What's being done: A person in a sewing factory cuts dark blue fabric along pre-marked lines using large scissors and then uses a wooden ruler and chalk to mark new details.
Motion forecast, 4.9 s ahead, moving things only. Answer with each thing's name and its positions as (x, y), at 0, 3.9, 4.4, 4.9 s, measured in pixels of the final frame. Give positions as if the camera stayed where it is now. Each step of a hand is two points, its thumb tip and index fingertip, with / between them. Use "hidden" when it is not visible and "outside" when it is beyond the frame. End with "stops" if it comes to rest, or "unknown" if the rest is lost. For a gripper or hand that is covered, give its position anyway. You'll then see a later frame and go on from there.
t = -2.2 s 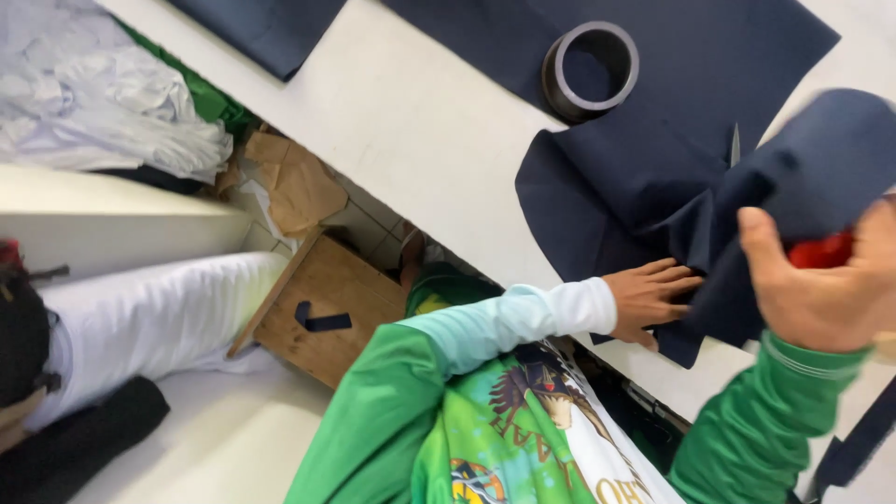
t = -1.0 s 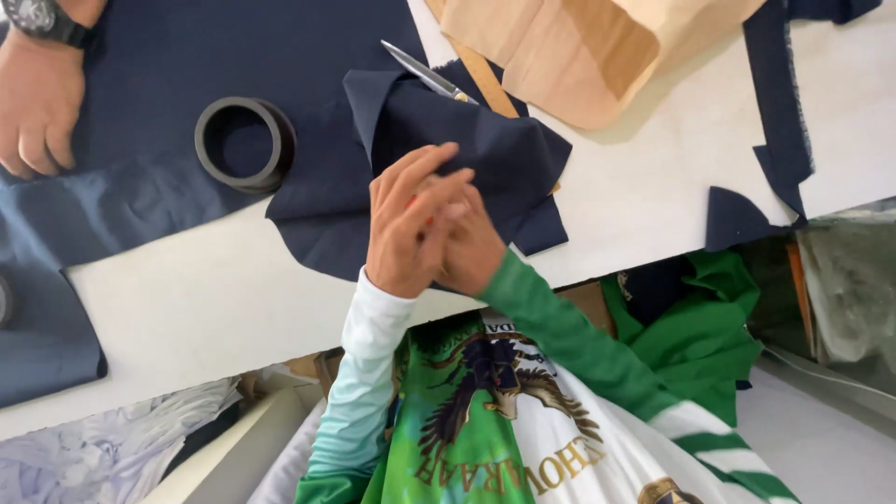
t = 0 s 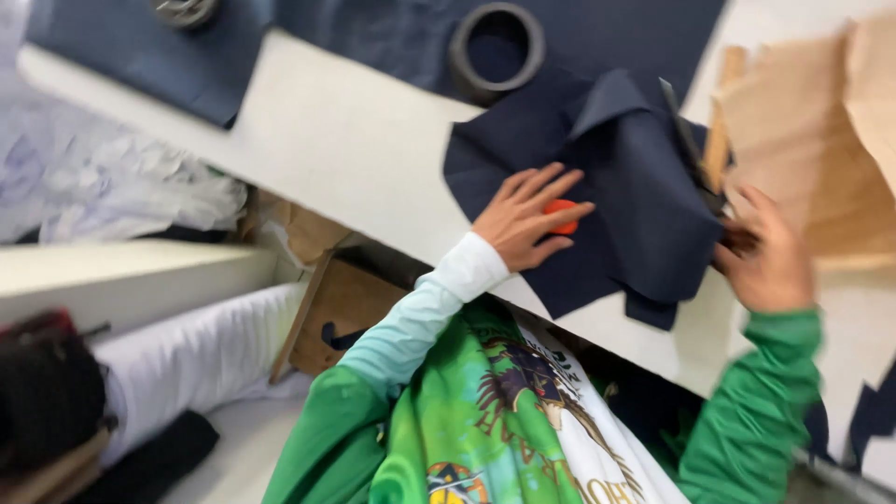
large black-handled scissors: (699, 171) (255, 93) (244, 85) (236, 74)
navy cut fabric panel: (595, 196) (432, 148) stops
right hand: (716, 251)/(738, 191) (203, 127)/(250, 109) (189, 116)/(239, 101) (180, 106)/(230, 89)

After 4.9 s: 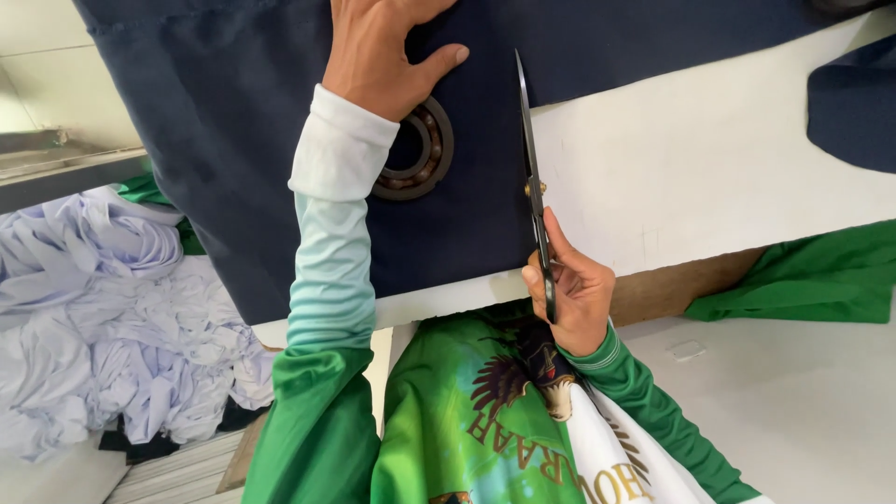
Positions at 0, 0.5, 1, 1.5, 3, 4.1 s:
large black-handled scissors: (535, 189) (527, 168) (527, 146) (526, 124) outside outside
long navy fabric offcut strip: hidden hidden hidden hidden (654, 20) outside
left hand: (467, 49)/(452, 4) (465, 48)/outside (468, 51)/outside (468, 54)/outside (569, 17)/outside outside
right hand: (524, 271)/(547, 211) (514, 252)/(540, 193) (520, 236)/(542, 176) (515, 218)/(543, 154) (809, 274)/outside outside

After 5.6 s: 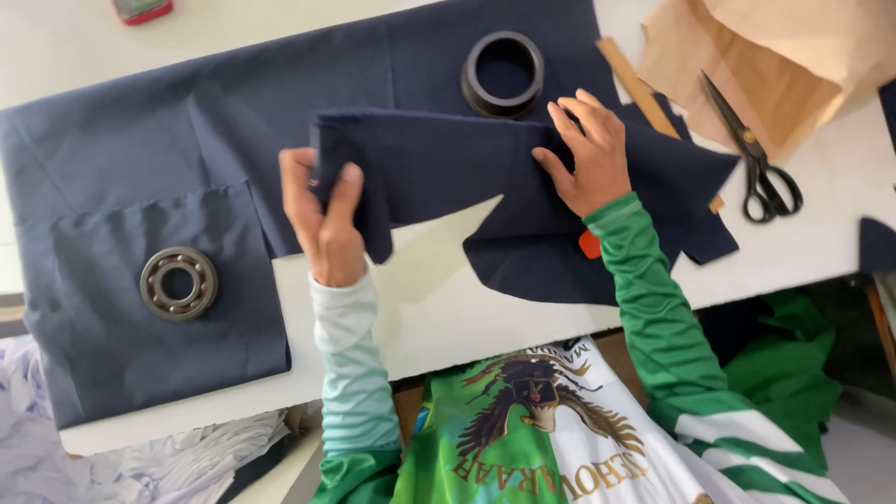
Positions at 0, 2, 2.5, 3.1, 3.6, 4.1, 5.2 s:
large black-handled scissors: (752, 147) (752, 147) (752, 147) (752, 147) (752, 147) (747, 144) (729, 78)
long navy fabric offcut strip: (427, 161) outside outside outside (681, 229) (643, 185) (708, 180)
left hand: (350, 168)/(329, 180) (508, 5)/outside outside (406, 30)/outside (640, 205)/(618, 217) (608, 196)/(597, 185) (687, 203)/(684, 199)
right hand: (536, 148)/(552, 108) outside unknown

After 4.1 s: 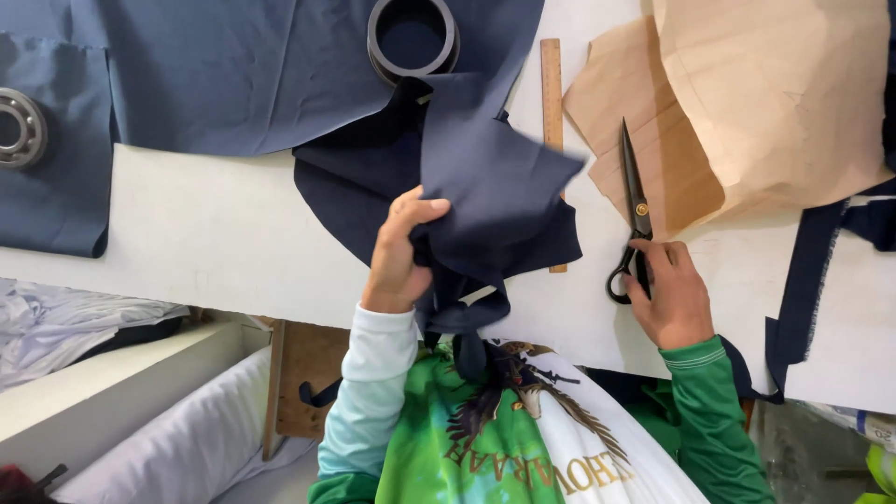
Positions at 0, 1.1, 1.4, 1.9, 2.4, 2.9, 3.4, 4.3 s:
large black-handled scissors: (640, 213) (634, 132) (600, 112) (637, 99) (666, 89) (627, 103) (687, 155) (688, 228)
long navy fabric offcut strip: (483, 210) (560, 258) (578, 263) (679, 203) (702, 202) (690, 225) (687, 316) (640, 348)
left hand: (439, 207)/(440, 192) (499, 245)/(504, 240) (519, 248)/(521, 247) (556, 170)/(560, 181) (556, 189)/(568, 194) (549, 202)/(551, 217) (610, 342)/(621, 339) (706, 329)/(715, 332)
right hand: (632, 278)/(636, 244) (748, 142)/(667, 133) (696, 120)/(627, 110) unknown

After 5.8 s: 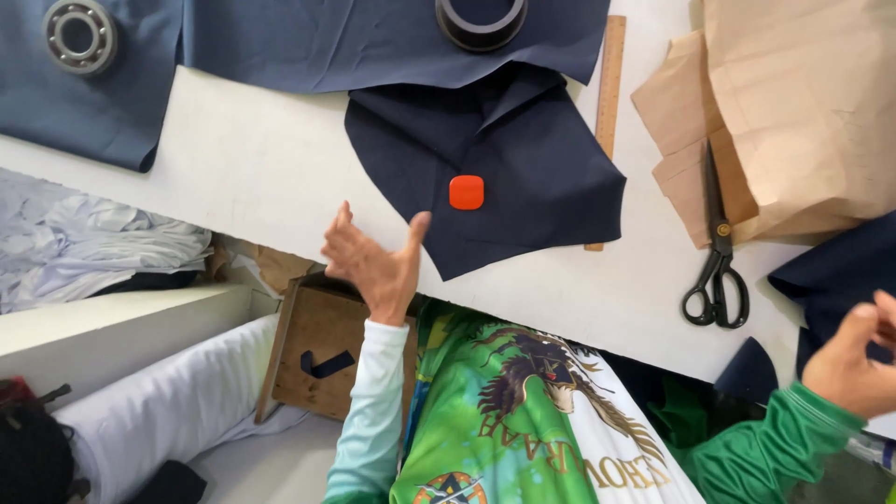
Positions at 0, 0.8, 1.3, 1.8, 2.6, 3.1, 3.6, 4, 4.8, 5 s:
orange tailor's chalk: (466, 192) (420, 244) (508, 239) (604, 215) (589, 272) (580, 277) (569, 283) (560, 289) stops
navy cut fabric panel: (480, 168) (447, 204) (437, 234) (430, 223) (386, 150) (278, 114) (312, 71) (366, 129) stops
left hand: (423, 217)/(351, 203) (381, 263)/(372, 267) (402, 294)/(388, 278) (382, 262)/(351, 211) (188, 194)/(175, 173) outside outside (156, 124)/(153, 102) (170, 164)/(137, 146) (168, 169)/(137, 153)

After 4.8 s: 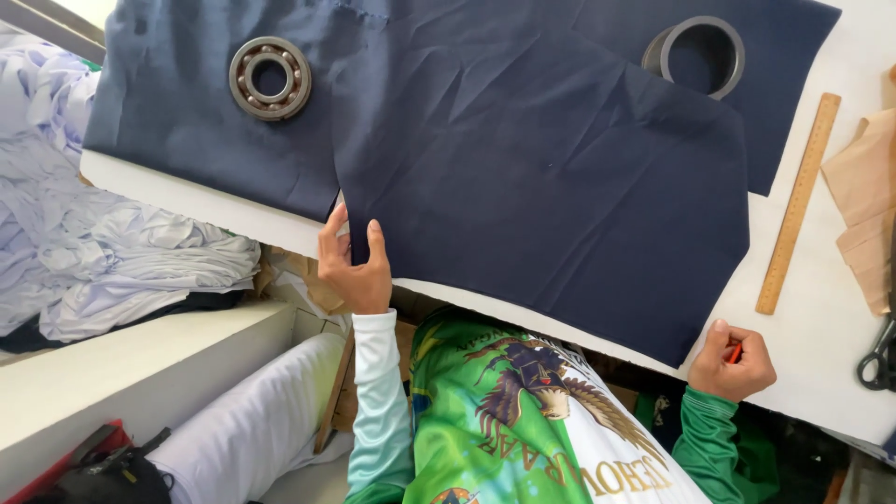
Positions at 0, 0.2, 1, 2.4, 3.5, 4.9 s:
navy cut fabric panel: (546, 189) (545, 188) (549, 189) (552, 190) (642, 139) (753, 198)
left hand: (368, 223)/(341, 206) (367, 229)/(344, 214) (360, 229)/(345, 219) (360, 227)/(352, 216) (581, 196)/(597, 175) (640, 291)/(641, 291)
right hand: (724, 322)/(722, 335) (719, 315)/(717, 345) (715, 313)/(713, 344) (707, 320)/(717, 331) (713, 309)/(719, 326) (700, 328)/(721, 322)

